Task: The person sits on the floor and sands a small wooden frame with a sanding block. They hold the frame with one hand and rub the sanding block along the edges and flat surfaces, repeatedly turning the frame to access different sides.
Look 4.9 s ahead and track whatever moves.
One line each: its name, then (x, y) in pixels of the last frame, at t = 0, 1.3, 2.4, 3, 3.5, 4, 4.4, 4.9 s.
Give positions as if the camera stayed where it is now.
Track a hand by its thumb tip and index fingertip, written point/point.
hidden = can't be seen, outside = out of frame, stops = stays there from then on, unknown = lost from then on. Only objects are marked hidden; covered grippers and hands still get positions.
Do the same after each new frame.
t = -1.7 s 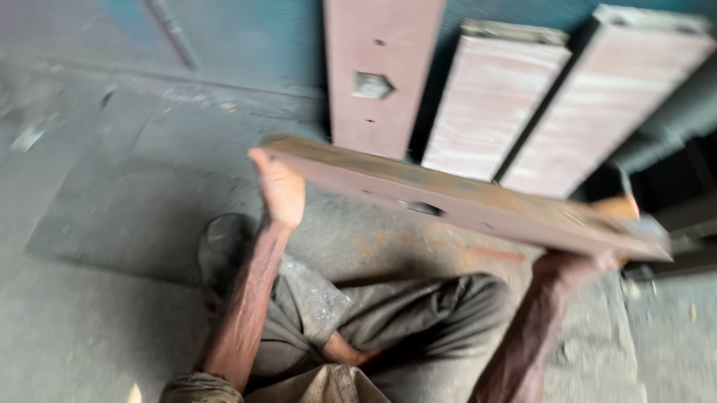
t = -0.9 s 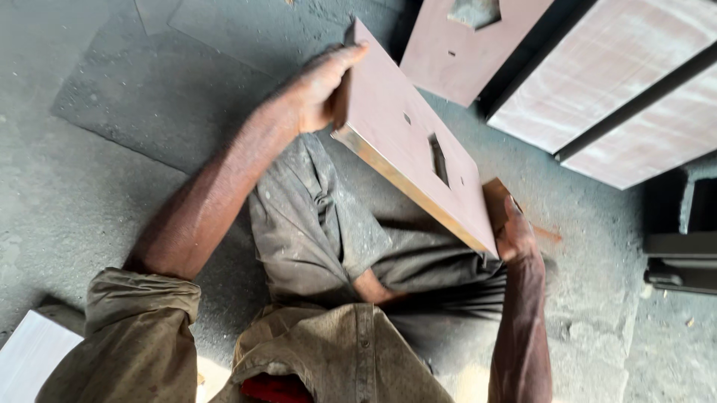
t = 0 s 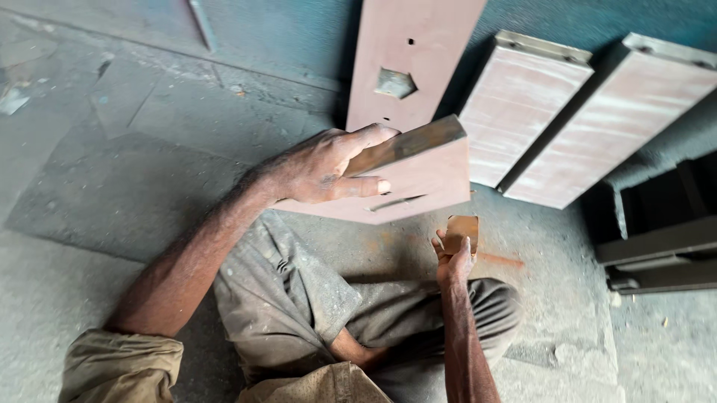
pink rusty rimmed panel with lock plate: (403, 179) (326, 216) (287, 217) (300, 218) (307, 219) (299, 224) (299, 221) (295, 227)
brown sandpaper piece: (462, 233) (445, 236) (389, 244) (355, 283) (325, 306) (381, 243) (396, 250) (392, 256)
left hand: (379, 192)/(386, 142) (290, 243)/(262, 215) (250, 235)/(245, 217) (255, 242)/(250, 227) (268, 242)/(266, 232) (259, 239)/(256, 230) (255, 243)/(250, 222) (246, 246)/(249, 230)
right hand: (475, 227)/(467, 217) (447, 242)/(458, 230) (391, 258)/(383, 236) (344, 293)/(347, 257) (314, 316)/(322, 277) (370, 256)/(374, 230) (393, 259)/(395, 230) (387, 263)/(391, 237)

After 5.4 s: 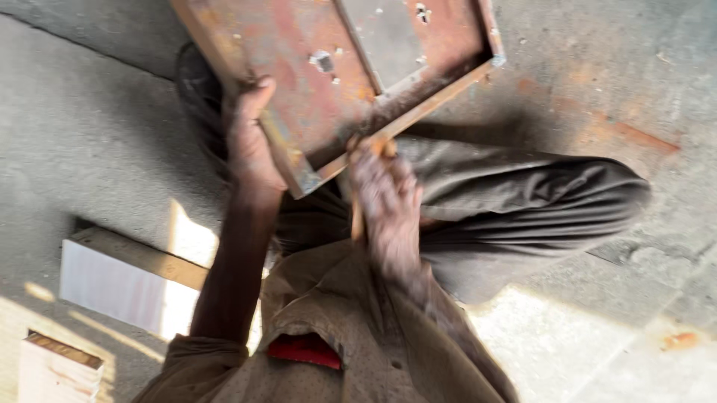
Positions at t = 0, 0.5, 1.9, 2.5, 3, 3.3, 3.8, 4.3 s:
pink rusty rimmed panel with lock plate: (342, 62) (355, 60) (358, 41) (455, 25) (475, 11) (488, 19) (456, 22) (456, 33)
brown sandpaper piece: (364, 185) (394, 176) (445, 149) (366, 54) (393, 61) (401, 30) (376, 221) (379, 226)
left hand: (261, 88)/(258, 60) (282, 84)/(284, 63) (263, 68)/(269, 48) (332, 81)/(354, 29) (353, 78)/(337, 36) (382, 103)/(349, 43) (352, 80)/(346, 35) (359, 70)/(350, 21)
right hand: (378, 195)/(376, 146) (367, 196)/(381, 143) (448, 160)/(442, 102) (352, 135)/(382, 53) (374, 154)/(404, 74) (368, 153)/(405, 77) (375, 199)/(392, 145) (377, 213)/(390, 168)

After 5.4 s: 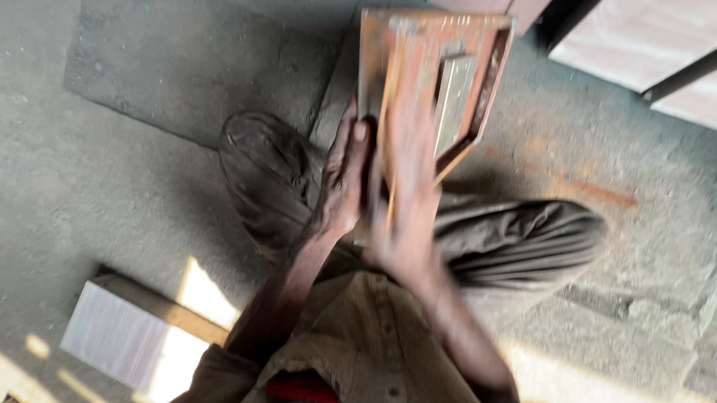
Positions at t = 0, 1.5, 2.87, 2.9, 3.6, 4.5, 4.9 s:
pink rusty rimmed panel with lock plate: (443, 95) (378, 116) (364, 113) (365, 117) (358, 122) (315, 123) (320, 123)
brown sandpaper piece: (390, 140) (390, 241) (338, 214) (332, 192) (382, 261) (453, 148) (454, 163)
left hand: (352, 133)/(354, 100) (277, 127)/(283, 98) (302, 128)/(312, 117) (308, 132)/(311, 114) (292, 123)/(264, 102) (254, 145)/(231, 108) (258, 148)/(223, 102)
right hand: (376, 177)/(395, 124) (400, 265)/(386, 244) (353, 226)/(321, 189) (355, 226)/(323, 188) (394, 260)/(367, 229) (454, 169)/(459, 143) (457, 173)/(456, 145)

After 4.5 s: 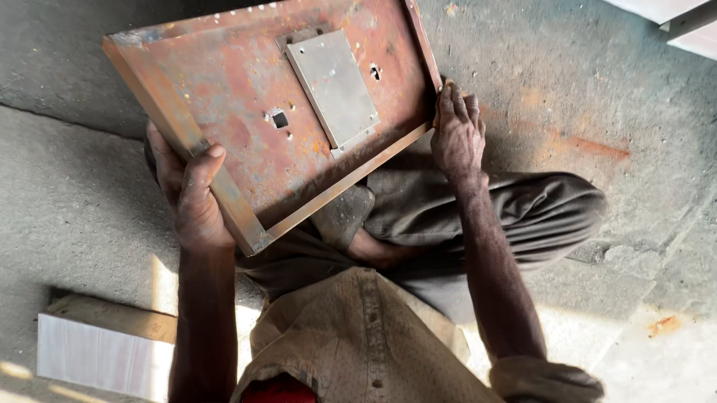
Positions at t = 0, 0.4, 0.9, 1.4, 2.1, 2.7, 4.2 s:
brown sandpaper piece: (441, 103) (444, 121) (446, 121) (440, 95) (439, 82) (421, 24) (444, 93)
left hand: (215, 157)/(172, 103) (221, 159)/(160, 98) (217, 159)/(156, 100) (223, 168)/(175, 115) (231, 167)/(179, 120) (233, 163)/(177, 109) (231, 166)/(175, 117)
right hand: (444, 128)/(448, 96) (446, 132)/(445, 100) (448, 133)/(447, 99) (460, 117)/(451, 74) (435, 83)/(434, 52) (422, 48)/(422, 4) (445, 94)/(442, 63)

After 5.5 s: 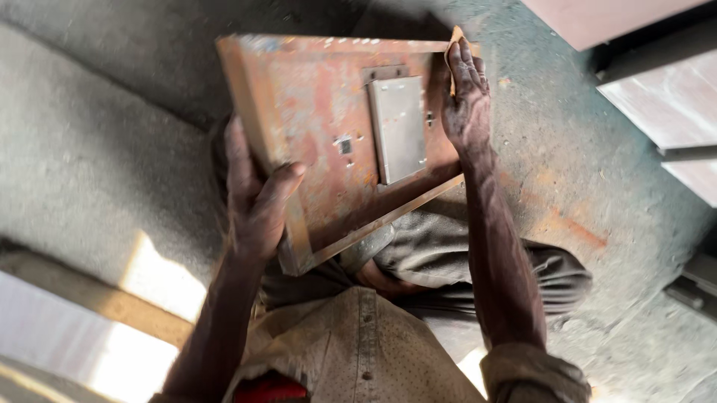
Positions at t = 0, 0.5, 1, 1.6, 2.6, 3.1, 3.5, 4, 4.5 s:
pink rusty rimmed panel with lock plate: (353, 140) (357, 134) (368, 137) (361, 132) (356, 139) stops
brown sandpaper piece: (454, 62) (394, 57) (326, 47) (320, 48) (468, 49) (415, 54) (417, 49) (451, 50) (480, 53)
left hand: (295, 169)/(249, 109) (319, 158)/(266, 95) (323, 152)/(271, 89) (329, 146)/(277, 83) (309, 157)/(262, 94) (302, 159)/(256, 102) (311, 159)/(262, 97) (300, 167)/(253, 108) (295, 165)/(253, 104)
right hand: (448, 63)/(454, 34) (390, 76)/(396, 40) (360, 96)/(343, 51) (356, 89)/(334, 41) (460, 38)/(458, 15) (409, 61)/(398, 48) (385, 66)/(374, 33) (437, 39)/(436, 17) (470, 51)/(486, 23)

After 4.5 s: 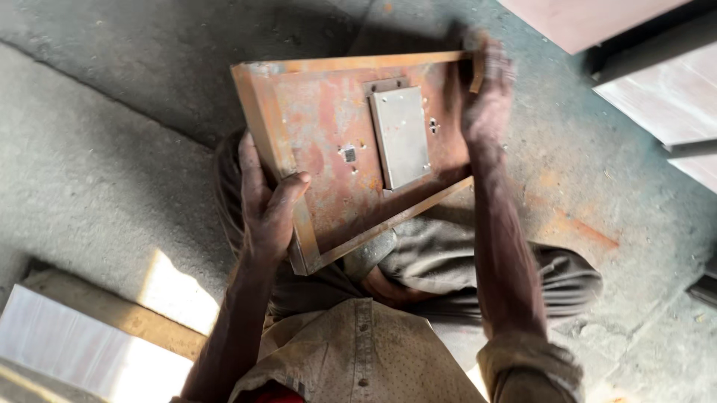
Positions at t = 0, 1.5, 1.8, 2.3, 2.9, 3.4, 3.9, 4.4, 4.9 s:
pink rusty rimmed panel with lock plate: (358, 151) (372, 144) (372, 146) (359, 150) (504, 195) (524, 246) (523, 256) (521, 262) (518, 245)
brown sandpaper piece: (477, 62) (328, 65) (319, 65) (408, 75) (473, 228) (436, 239) (400, 250) (446, 221) hidden
left hand: (301, 178)/(259, 122) (329, 161)/(286, 110) (325, 165)/(282, 113) (311, 167)/(270, 111) (410, 243)/(416, 179) (410, 260)/(438, 236) (410, 252)/(458, 238) (428, 265)/(469, 238) (421, 256)/(462, 232)
right hand: (468, 60)/(481, 33) (363, 98)/(340, 73) (370, 95)/(353, 67) (442, 110)/(425, 82) (477, 245)/(463, 229) (408, 248)/(399, 224) (412, 245)/(403, 215) (434, 224)/(436, 208) (441, 220)/(432, 199)

